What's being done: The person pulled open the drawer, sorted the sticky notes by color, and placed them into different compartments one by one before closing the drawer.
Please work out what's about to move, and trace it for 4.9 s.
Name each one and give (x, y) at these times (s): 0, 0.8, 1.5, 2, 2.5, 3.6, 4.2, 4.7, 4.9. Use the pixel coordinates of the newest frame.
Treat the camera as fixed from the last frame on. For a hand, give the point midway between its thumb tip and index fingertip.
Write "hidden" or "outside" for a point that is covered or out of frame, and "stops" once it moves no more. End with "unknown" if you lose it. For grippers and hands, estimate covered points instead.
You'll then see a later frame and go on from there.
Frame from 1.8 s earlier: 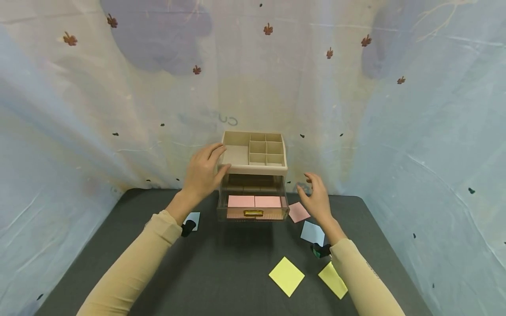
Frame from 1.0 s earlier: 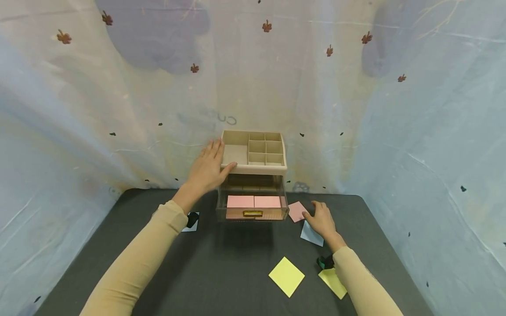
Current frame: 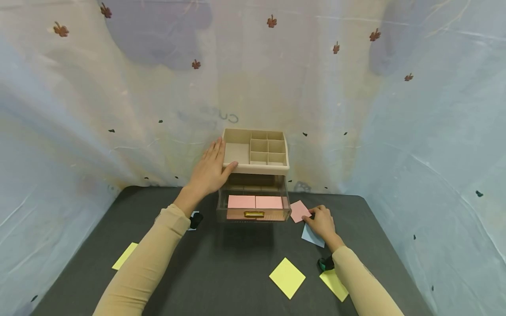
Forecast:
pink sticky note pad: (300, 211) (299, 208) (299, 208) (300, 202) (304, 196) (304, 177) (276, 180) (250, 191) (245, 195)
right hand: (304, 216) (302, 208) (303, 204) (308, 199) (312, 193) (316, 176) (285, 176) (259, 186) (252, 188)

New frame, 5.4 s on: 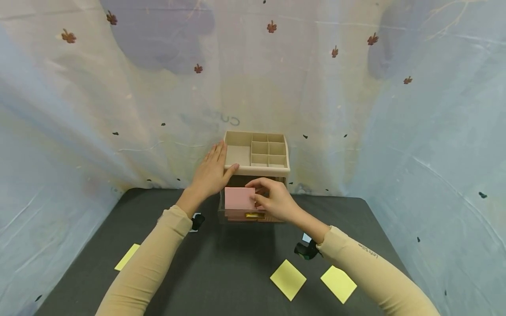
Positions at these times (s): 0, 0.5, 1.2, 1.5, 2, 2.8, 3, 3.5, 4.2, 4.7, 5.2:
right hand: (245, 193) (242, 197) (240, 198) (241, 199) (240, 197) (246, 181) (250, 179) (255, 192) (252, 221) (247, 227) (249, 220)

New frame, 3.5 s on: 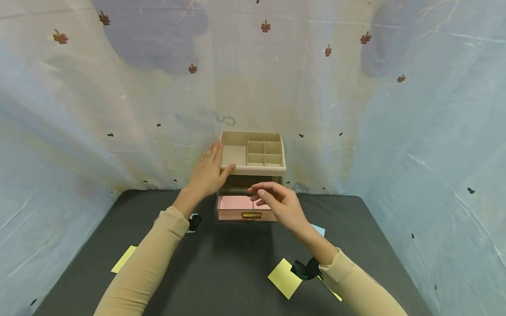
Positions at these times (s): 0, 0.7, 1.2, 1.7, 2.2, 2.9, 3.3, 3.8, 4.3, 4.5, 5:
clear drawer with gold handle: (251, 209) (251, 209) (251, 209) (252, 207) (252, 207) (250, 203) (250, 200) (249, 195) (249, 190) (250, 187) (250, 184)
right hand: (250, 191) (248, 220) (244, 226) (245, 220) (245, 218) (244, 214) (243, 211) (242, 204) (244, 196) (244, 193) (245, 187)

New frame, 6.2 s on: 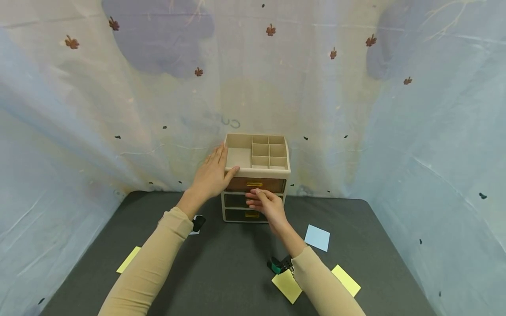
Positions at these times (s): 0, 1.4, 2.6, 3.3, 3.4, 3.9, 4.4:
clear drawer with gold handle: (247, 200) (251, 201) (251, 205) (252, 212) (252, 214) (252, 219) (252, 223)
right hand: (249, 190) (249, 202) (249, 208) (248, 220) (248, 222) (248, 230) (248, 237)

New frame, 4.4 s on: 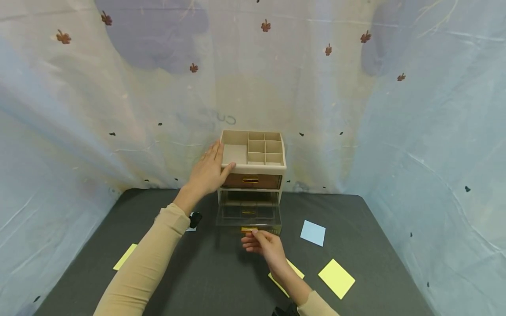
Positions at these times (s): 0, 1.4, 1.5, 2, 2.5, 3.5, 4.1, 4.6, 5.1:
yellow sticky note pad: (285, 277) (285, 277) (285, 277) (285, 276) (284, 276) (287, 280) (288, 280) (285, 276) (280, 262)
right hand: (245, 233) (272, 253) (274, 255) (277, 264) (278, 265) (277, 271) (279, 269) (279, 262) (280, 250)

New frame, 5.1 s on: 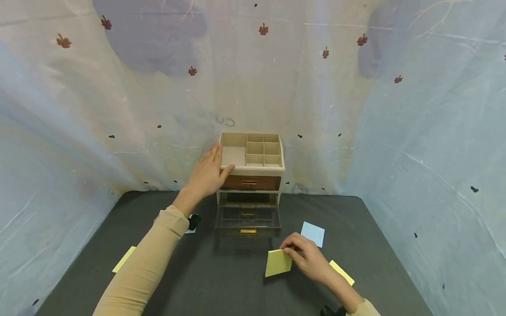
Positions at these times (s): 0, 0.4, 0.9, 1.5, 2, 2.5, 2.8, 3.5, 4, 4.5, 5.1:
yellow sticky note pad: (278, 262) (275, 248) (272, 231) (265, 211) (251, 210) (239, 213) (236, 217) (231, 222) stops
right hand: (279, 251) (279, 239) (280, 222) (273, 205) (256, 201) (242, 204) (235, 208) (228, 213) stops

